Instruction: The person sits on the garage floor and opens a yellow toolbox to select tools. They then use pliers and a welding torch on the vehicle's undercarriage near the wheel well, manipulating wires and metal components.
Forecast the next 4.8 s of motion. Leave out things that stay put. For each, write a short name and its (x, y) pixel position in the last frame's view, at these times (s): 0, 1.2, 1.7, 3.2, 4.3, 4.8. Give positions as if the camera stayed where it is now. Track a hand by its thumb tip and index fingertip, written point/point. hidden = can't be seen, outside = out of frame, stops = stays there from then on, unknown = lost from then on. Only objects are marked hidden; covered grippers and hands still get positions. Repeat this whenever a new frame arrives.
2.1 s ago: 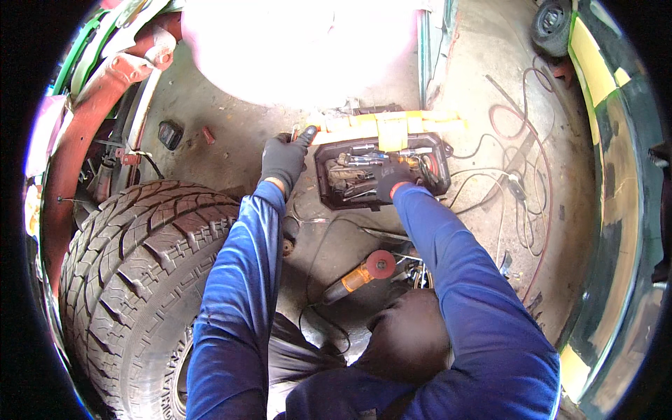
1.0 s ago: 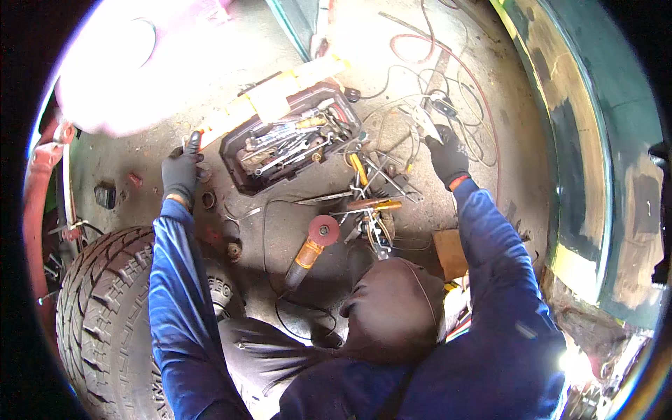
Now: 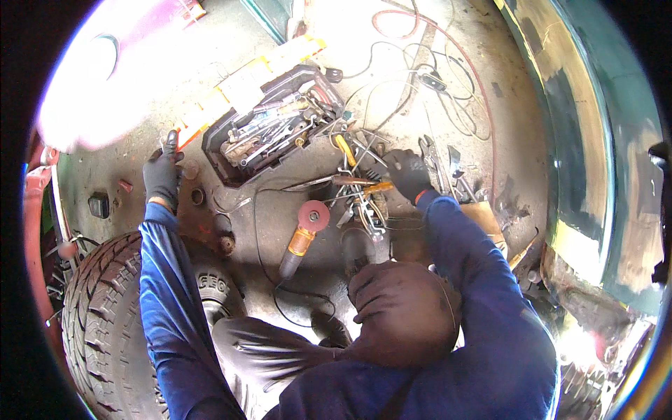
orange-handled hand tool: (370, 186) (358, 185) (371, 188) (269, 123) stops
yellow-handled pliers and wrenches: (345, 150) (345, 150) (345, 150) (350, 148) (311, 137) (263, 157)
right hand: (387, 167)/(391, 154) (354, 200)/(370, 176) (365, 211)/(375, 195) (345, 162)/(373, 143) (334, 151)/(323, 129) (283, 141)/(269, 127)

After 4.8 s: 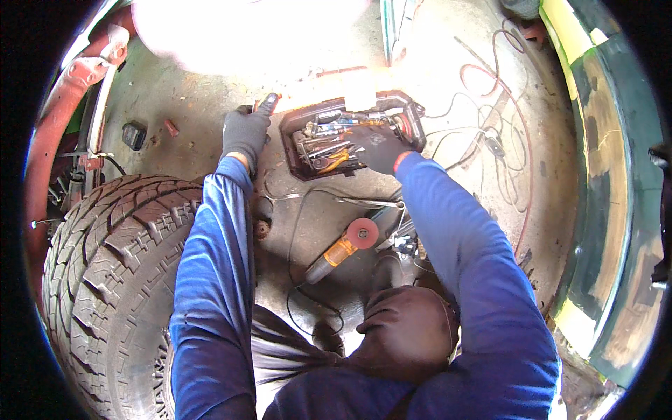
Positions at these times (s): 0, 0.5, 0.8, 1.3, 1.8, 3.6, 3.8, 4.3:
slim steel socket extension: hidden (418, 181) (422, 182) (399, 198) (364, 206) (356, 193) (367, 199) hidden
right hand: (358, 153)/(349, 134) (430, 195)/(434, 190) (427, 196)/(430, 192) (398, 209)/(405, 209) (386, 209)/(384, 199) (376, 203)/(375, 197) (394, 210)/(392, 202) (436, 180)/(444, 171)

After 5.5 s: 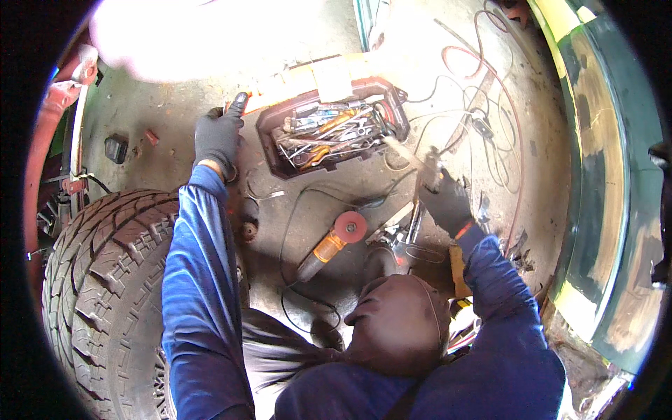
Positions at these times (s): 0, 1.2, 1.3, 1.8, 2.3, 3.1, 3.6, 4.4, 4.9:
yellow-lidded toolbox: (328, 113) (330, 114) (332, 114) (331, 115) (330, 112) (331, 111) (334, 125) stops
wooden-handled hammer: (412, 159) (352, 110) (352, 110) (352, 110) (352, 110) (352, 110) hidden hidden hidden
bunch of steel chisels: (415, 218) (417, 196) (415, 194) (423, 189) (326, 147) (318, 146) hidden hidden hidden
small metal clamp: hidden (396, 234) (396, 234) (396, 234) (396, 234) (396, 234) (396, 234) (392, 233) (409, 214)
left hand: (245, 95)/(236, 114) (241, 94)/(232, 118) (242, 94)/(233, 117) (243, 94)/(235, 117) (241, 93)/(232, 115) (237, 100)/(229, 120) (262, 159)/(251, 166) (280, 163)/(273, 176) (283, 169)/(274, 179)
right hand: (423, 186)/(435, 170) (406, 212)/(415, 215) (406, 210)/(418, 212) (422, 208)/(426, 209) (363, 146)/(353, 129) (437, 212)/(443, 204) (445, 219)/(450, 215) (391, 238)/(389, 228) (414, 213)/(408, 206)

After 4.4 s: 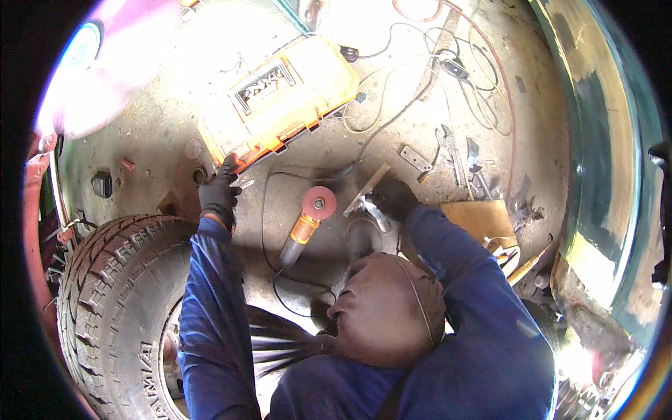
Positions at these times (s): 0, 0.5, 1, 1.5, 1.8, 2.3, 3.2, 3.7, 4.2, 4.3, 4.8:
small metal clamp: (373, 199) (379, 177) (355, 121) (361, 100) (370, 91) (370, 72) (375, 145) (300, 177) (321, 132) (319, 108) hidden
left hand: (233, 156)/(233, 170) (239, 161)/(235, 173) (244, 164)/(221, 164) (242, 162)/(214, 155) (219, 151)/(207, 147) (194, 123)/(190, 127) (197, 124)/(198, 132) (195, 124)/(196, 129) (194, 121)/(196, 128) (194, 120)/(196, 126) (198, 127)/(195, 134)
right hand: (375, 205)/(372, 195) (389, 175)/(382, 168) (365, 108)/(353, 111) (375, 87)/(368, 91) (390, 75)/(381, 77) (401, 58)/(389, 60) (393, 129)/(374, 131) (300, 171)/(299, 174) (336, 120)/(329, 127) (333, 97)/(324, 103) (363, 85)/(364, 79)

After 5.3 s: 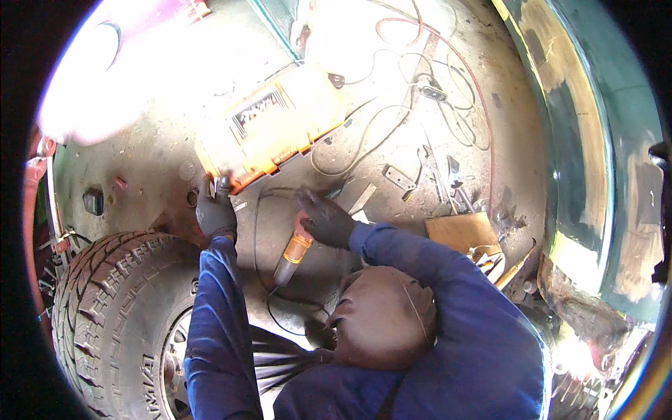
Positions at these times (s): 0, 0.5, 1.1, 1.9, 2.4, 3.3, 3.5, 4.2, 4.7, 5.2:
yellow-lidded toolbox: (273, 128) (277, 119) (274, 123) (286, 149) stops
silver locking pliers: (432, 170) (428, 168) (433, 170) (545, 350) (537, 399) (549, 382) (550, 387) (544, 384) (545, 386) (551, 389)
left hand: (225, 176)/(207, 178) (243, 184)/(213, 172) (236, 191)/(219, 174) (224, 156)/(223, 144) (222, 153)/(223, 139) (291, 172)/(284, 150) (455, 267)/(471, 246) (604, 364)/(627, 351) (601, 359)/(623, 345) (610, 351)/(632, 344)
right hand: (311, 225)/(306, 215) (422, 189)/(426, 184) (426, 195)/(430, 193) (526, 347)/(538, 339) (518, 388)/(532, 383) (538, 372)/(546, 365) (536, 372)/(544, 365) (528, 363)/(538, 357) (525, 365)/(536, 358) (537, 368)/(542, 363)

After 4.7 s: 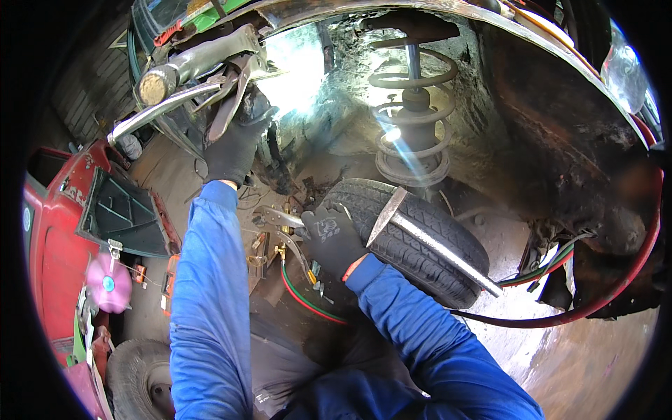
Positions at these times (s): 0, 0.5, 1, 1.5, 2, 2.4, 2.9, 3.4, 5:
silver locking pliers: (281, 225) (286, 215) (289, 202) (285, 203) (277, 206) (270, 207) (300, 209) (305, 185) (289, 137)
left hand: (277, 115)/(243, 94) (256, 112)/(227, 83) (250, 101)/(241, 83) (240, 100)/(234, 78) (251, 110)/(229, 77) (249, 116)/(228, 83) (250, 110)/(230, 83) (253, 109)/(235, 89) (243, 107)/(232, 86)
right hand: (305, 239)/(308, 222) (305, 225)/(314, 214) (309, 216)/(320, 210) (306, 215)/(319, 207) (297, 218)/(308, 209) (287, 235)/(303, 223) (275, 260)/(279, 246) (291, 233)/(287, 201) (321, 172)/(300, 120)

